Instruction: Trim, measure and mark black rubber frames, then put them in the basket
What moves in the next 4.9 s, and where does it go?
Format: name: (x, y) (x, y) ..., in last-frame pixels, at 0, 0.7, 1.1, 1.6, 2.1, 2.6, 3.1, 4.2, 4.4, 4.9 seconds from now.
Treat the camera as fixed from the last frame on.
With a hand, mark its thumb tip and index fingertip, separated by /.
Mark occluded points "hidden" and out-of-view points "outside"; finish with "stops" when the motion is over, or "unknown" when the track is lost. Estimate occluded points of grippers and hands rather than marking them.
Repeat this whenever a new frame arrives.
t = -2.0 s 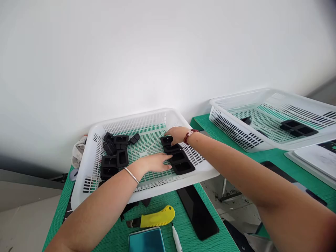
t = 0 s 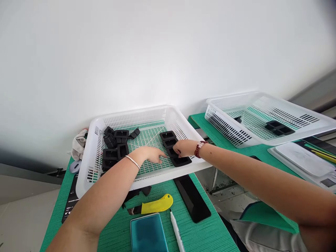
black rubber frame: hidden (132, 171) (132, 171) (132, 171) (130, 169) (145, 175) (147, 251) stops
left hand: (162, 163)/(168, 159) (148, 156)/(150, 156) (149, 154)/(149, 154) unknown
right hand: (181, 157)/(180, 156) (186, 163)/(181, 164) (187, 164)/(184, 164) (172, 159)/(175, 159) (143, 166)/(137, 170) (160, 177)/(155, 178) (158, 246)/(154, 236) (177, 209)/(174, 208) (172, 212)/(167, 208) (161, 207)/(152, 200)

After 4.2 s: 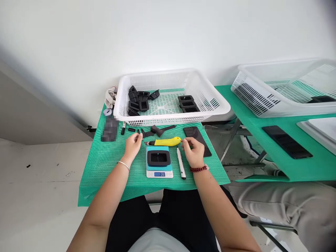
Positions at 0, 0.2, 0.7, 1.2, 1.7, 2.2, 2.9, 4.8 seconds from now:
black rubber frame: (159, 158) (159, 158) (159, 157) (139, 137) (140, 136) (142, 138) (144, 140) hidden
yellow utility knife: (165, 142) (165, 142) (165, 141) (170, 136) (169, 129) (164, 140) (168, 137) (169, 132)
left hand: (143, 134)/(142, 141) (153, 148)/(153, 143) (160, 164)/(160, 146) (137, 140)/(137, 131) (138, 127)/(141, 129) (137, 127)/(141, 130) (142, 128)/(144, 132) unknown
right hand: (184, 140)/(181, 142) (180, 141)/(176, 141) (170, 143)/(164, 138) (173, 137)/(167, 134) (168, 131)/(166, 127) (160, 142)/(163, 139) (163, 138)/(166, 135) (165, 133)/(167, 131)

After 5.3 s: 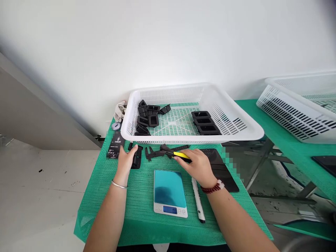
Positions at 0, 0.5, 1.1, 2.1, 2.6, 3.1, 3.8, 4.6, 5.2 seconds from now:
black rubber frame: (136, 157) (137, 156) (146, 159) (151, 166) (148, 160) (148, 160) (141, 155) (148, 161) (143, 162)
yellow utility knife: (181, 156) (181, 157) (174, 164) (174, 163) (172, 166) (174, 167) (174, 165) (178, 161) (180, 159)
left hand: (136, 146)/(123, 141) (140, 144)/(130, 137) (147, 146)/(146, 151) (153, 151)/(152, 151) (148, 147)/(149, 151) (147, 147)/(149, 151) (138, 144)/(140, 147) (147, 147)/(149, 152) (144, 149)/(150, 153)
right hand: (175, 158)/(178, 154) (174, 158)/(177, 155) (169, 167)/(172, 163) (169, 166)/(173, 161) (168, 168)/(172, 165) (169, 169)/(172, 164) (169, 167)/(173, 163) (172, 162)/(176, 159) (174, 160)/(177, 156)

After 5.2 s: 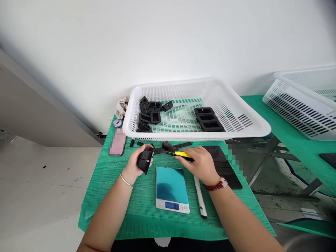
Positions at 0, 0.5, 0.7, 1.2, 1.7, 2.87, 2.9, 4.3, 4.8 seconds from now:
black rubber frame: (145, 159) (138, 160) (138, 160) (138, 160) (138, 160) (151, 162) (151, 162) (151, 158) (149, 155)
yellow utility knife: (182, 155) (181, 156) (181, 156) (181, 157) (180, 157) (183, 154) (185, 153) (179, 161) (179, 160)
left hand: (146, 146)/(152, 150) (138, 146)/(144, 149) (138, 146)/(144, 149) (138, 147)/(144, 150) (138, 148)/(145, 150) (148, 146)/(155, 148) (148, 147)/(155, 149) (148, 143)/(152, 147) (144, 141)/(149, 146)
right hand: (176, 157)/(179, 153) (175, 157)/(178, 154) (175, 158)/(178, 154) (175, 158)/(177, 155) (175, 159)/(177, 155) (177, 156)/(180, 153) (178, 154)/(181, 152) (173, 163)/(176, 160) (174, 161)/(177, 158)

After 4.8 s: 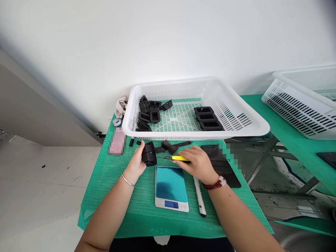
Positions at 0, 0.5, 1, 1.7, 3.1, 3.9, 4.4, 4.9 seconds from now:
black rubber frame: (149, 154) (147, 149) (149, 148) (150, 150) (150, 146) stops
left hand: (144, 140)/(149, 145) (142, 141)/(144, 141) (143, 143)/(143, 142) (143, 144)/(143, 142) (142, 141)/(146, 140) stops

